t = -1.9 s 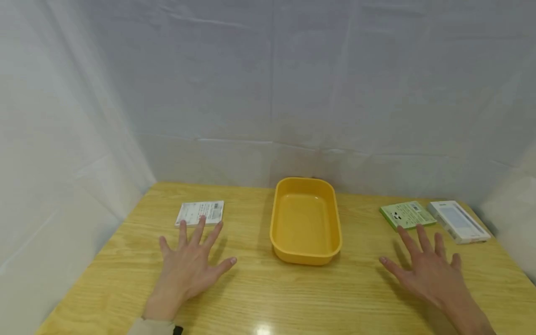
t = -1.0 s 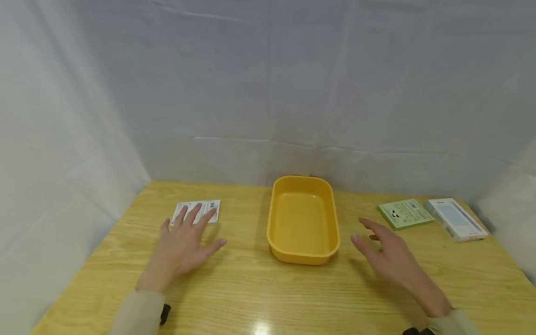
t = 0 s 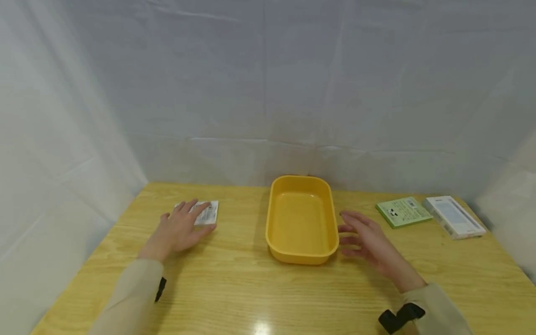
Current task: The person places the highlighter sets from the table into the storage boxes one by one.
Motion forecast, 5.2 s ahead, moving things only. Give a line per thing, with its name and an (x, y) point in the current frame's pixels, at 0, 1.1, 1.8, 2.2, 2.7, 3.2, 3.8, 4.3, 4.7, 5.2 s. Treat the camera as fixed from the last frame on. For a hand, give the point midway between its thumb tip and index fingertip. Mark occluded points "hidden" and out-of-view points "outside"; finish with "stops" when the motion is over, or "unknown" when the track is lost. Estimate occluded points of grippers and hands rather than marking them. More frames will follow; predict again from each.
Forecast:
white highlighter pack with printed text and barcode: (194, 213) (196, 215) (198, 228) (198, 229) (202, 219) (212, 218) (221, 221) (231, 219) (239, 219) (251, 218)
left hand: (207, 213) (209, 213) (208, 223) (208, 222) (210, 215) (218, 215) (227, 219) (237, 219) (246, 219) (256, 219)

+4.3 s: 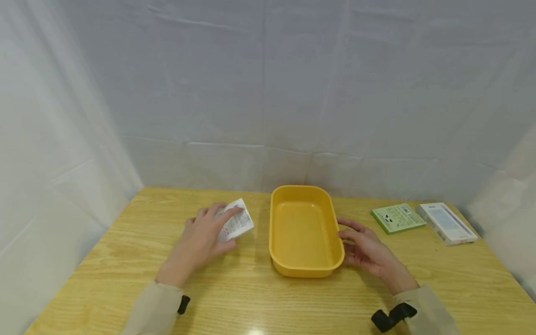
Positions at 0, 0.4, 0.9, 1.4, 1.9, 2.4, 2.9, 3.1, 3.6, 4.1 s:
white highlighter pack with printed text and barcode: (227, 223) (235, 224) (247, 223) (259, 221) (268, 223) (278, 223) (293, 225) (297, 226) (302, 230) (301, 234)
left hand: (233, 223) (242, 223) (252, 223) (266, 224) (272, 225) (282, 228) (296, 230) (300, 230) (306, 234) (306, 238)

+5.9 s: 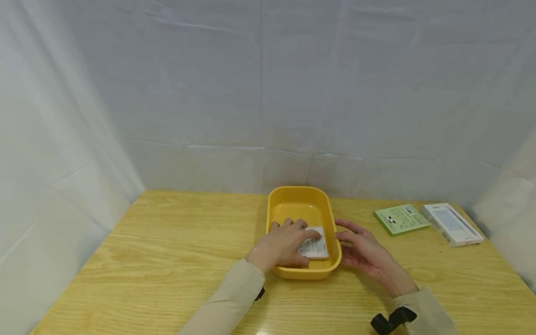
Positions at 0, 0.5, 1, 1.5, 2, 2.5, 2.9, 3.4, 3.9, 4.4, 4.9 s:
left hand: (307, 247) (307, 247) (307, 247) (304, 234) (279, 213) (262, 209) (257, 214) (262, 218) stops

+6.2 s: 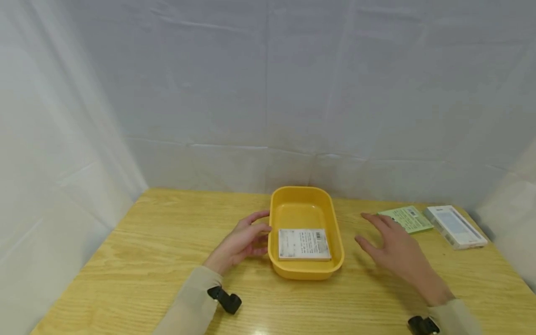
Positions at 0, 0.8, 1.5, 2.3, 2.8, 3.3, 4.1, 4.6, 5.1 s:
right hand: (350, 224) (373, 225) (389, 226) (407, 221) (422, 217) (428, 220) (431, 224) (437, 229) (438, 227)

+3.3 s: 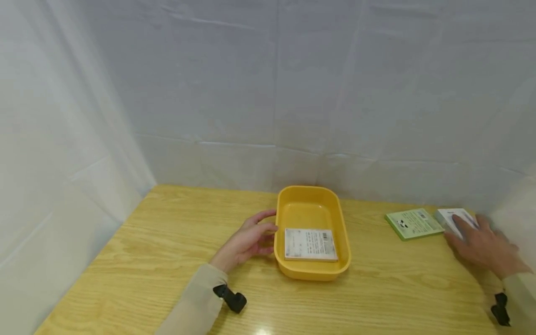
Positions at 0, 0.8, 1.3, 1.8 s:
right hand: (439, 223) (441, 227) (448, 233) (449, 230)

